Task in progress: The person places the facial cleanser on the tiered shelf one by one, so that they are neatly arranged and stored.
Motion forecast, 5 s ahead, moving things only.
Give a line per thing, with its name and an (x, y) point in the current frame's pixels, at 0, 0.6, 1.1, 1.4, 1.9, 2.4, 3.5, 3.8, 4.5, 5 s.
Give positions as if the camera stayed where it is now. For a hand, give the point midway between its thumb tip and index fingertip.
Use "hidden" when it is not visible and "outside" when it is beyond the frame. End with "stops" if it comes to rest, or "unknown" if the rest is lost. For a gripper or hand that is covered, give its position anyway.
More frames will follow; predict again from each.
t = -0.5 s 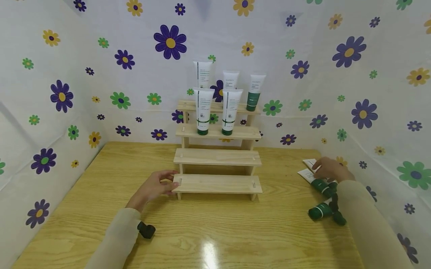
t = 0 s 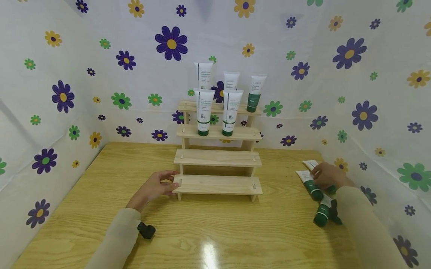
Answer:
short white and green cleanser tube: (310, 185) (304, 184) (298, 180) (295, 175) (292, 166) (290, 161) (280, 144) (277, 141) (272, 134) (269, 131)
right hand: (311, 177) (303, 179) (298, 176) (295, 171) (292, 162) (289, 157) (281, 141) (278, 138) (274, 131) (272, 128)

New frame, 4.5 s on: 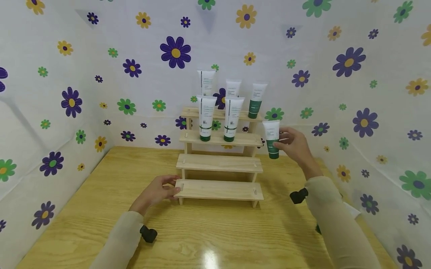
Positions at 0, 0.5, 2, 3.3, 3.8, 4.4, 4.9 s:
short white and green cleanser tube: (272, 139) (270, 136) (259, 126) (255, 124) stops
right hand: (275, 136) (273, 133) (263, 125) (258, 122) (258, 122) (258, 123) (262, 129)

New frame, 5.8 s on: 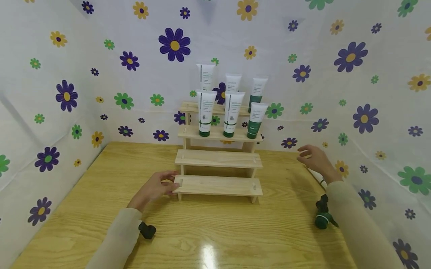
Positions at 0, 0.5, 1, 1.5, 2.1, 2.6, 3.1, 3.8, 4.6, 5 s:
tall white cleanser tube with green cap: (320, 178) (320, 178) hidden hidden (318, 177) (311, 160) (297, 153) (288, 147) (280, 146) (272, 145)
right hand: (296, 153) (314, 164) unknown

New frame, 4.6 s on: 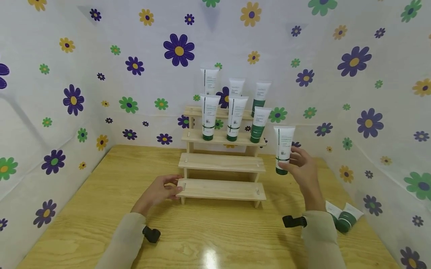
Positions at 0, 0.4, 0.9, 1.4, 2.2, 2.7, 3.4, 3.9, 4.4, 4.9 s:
tall white cleanser tube with green cap: (284, 150) (275, 149) (271, 147) (264, 147) (249, 149) (237, 147) (223, 145) (215, 145) (211, 146) (209, 145)
right hand: (283, 154) (275, 153) (271, 151) (265, 151) (251, 153) (238, 152) (224, 151) (216, 150) (212, 150) (210, 150)

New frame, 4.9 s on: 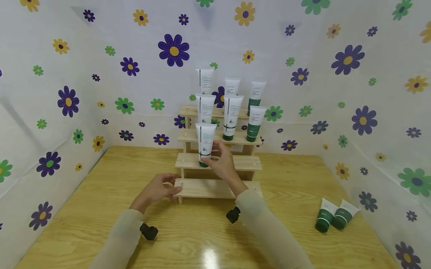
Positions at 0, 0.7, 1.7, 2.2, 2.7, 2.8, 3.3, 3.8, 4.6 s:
short white and green cleanser tube: (326, 215) (326, 215) (326, 215) (326, 215) (326, 215) (326, 215) (326, 215) (323, 214) (309, 209)
right hand: (206, 150) (205, 150) (259, 153) (282, 165) (304, 180) (309, 183) (321, 196) (323, 201) (306, 201)

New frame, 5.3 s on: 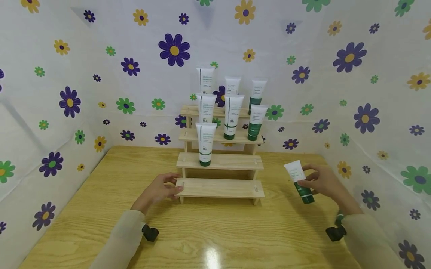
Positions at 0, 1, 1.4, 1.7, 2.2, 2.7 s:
short white and green cleanser tube: (300, 182) (253, 148) (241, 146) (236, 146) stops
right hand: (298, 175) (255, 143) (244, 142) (239, 143) stops

